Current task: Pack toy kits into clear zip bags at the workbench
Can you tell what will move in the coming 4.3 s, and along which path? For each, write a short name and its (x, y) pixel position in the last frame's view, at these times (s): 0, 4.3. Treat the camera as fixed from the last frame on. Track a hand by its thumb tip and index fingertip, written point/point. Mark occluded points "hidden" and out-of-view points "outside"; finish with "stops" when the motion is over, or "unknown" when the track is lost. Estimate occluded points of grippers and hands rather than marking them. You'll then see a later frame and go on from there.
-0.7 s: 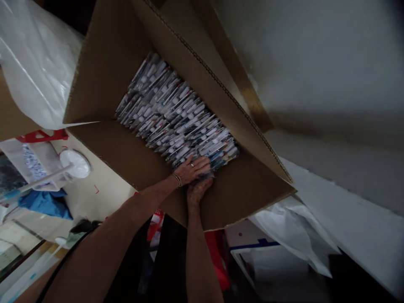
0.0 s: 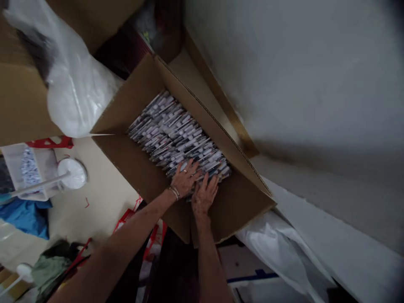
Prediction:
left hand: (193, 181)/(200, 171) outside
right hand: (198, 182)/(207, 173) outside

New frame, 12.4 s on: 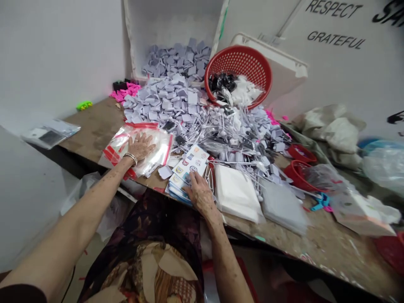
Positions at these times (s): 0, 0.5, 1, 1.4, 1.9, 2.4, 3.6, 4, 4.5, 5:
left hand: (153, 148)/(150, 144) (157, 146)/(154, 135) (182, 178)/(190, 176) (178, 183)/(185, 185) (181, 188)/(186, 180) (182, 180)/(183, 172) (196, 192)/(197, 187) stops
right hand: (186, 184)/(188, 174) (191, 184)/(189, 180) (199, 188)/(194, 186) (200, 201)/(196, 187) (202, 192)/(197, 188) (200, 188)/(202, 186) (242, 221)/(238, 205) (240, 205)/(233, 187) (247, 201)/(243, 195) (237, 203)/(231, 199)

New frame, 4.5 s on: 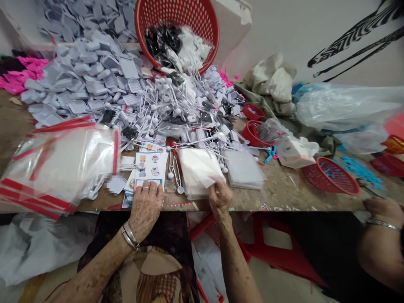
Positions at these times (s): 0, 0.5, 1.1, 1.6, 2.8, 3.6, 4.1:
white paper sheet: (202, 168) (203, 169) (203, 170) (244, 184) (167, 175) stops
left hand: (158, 194)/(160, 185) (158, 195)/(160, 185) (158, 195)/(160, 186) (163, 191)/(163, 183) (149, 162)/(156, 160) (154, 158)/(160, 158) (158, 161)/(160, 160)
right hand: (212, 183)/(208, 178) (204, 188)/(198, 185) (208, 189)/(205, 191) (253, 197)/(256, 196) (191, 175)/(191, 169) (205, 178)/(204, 174) (206, 179)/(207, 173)

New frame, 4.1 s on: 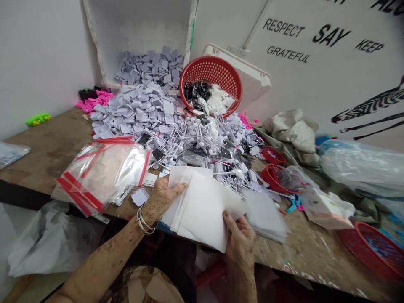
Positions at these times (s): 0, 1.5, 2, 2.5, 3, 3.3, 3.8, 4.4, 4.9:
printed sticker sheet: (170, 193) (170, 193) (170, 193) (170, 193) (170, 193) (170, 193) hidden hidden (168, 183)
white paper sheet: (191, 200) (170, 191) (167, 189) (192, 199) (185, 182) (186, 190) (172, 191) (174, 192) (172, 201)
white paper sheet: (210, 211) (258, 196) (256, 196) stops
left hand: (188, 185)/(187, 184) (170, 180)/(162, 172) (163, 178)/(155, 174) (189, 186)/(185, 176) (175, 179)/(172, 165) (174, 187)/(174, 175) (160, 183)/(159, 172) (145, 196)/(146, 185) (156, 196)/(156, 178)
right hand: (225, 211)/(225, 206) (278, 192)/(279, 195) unknown

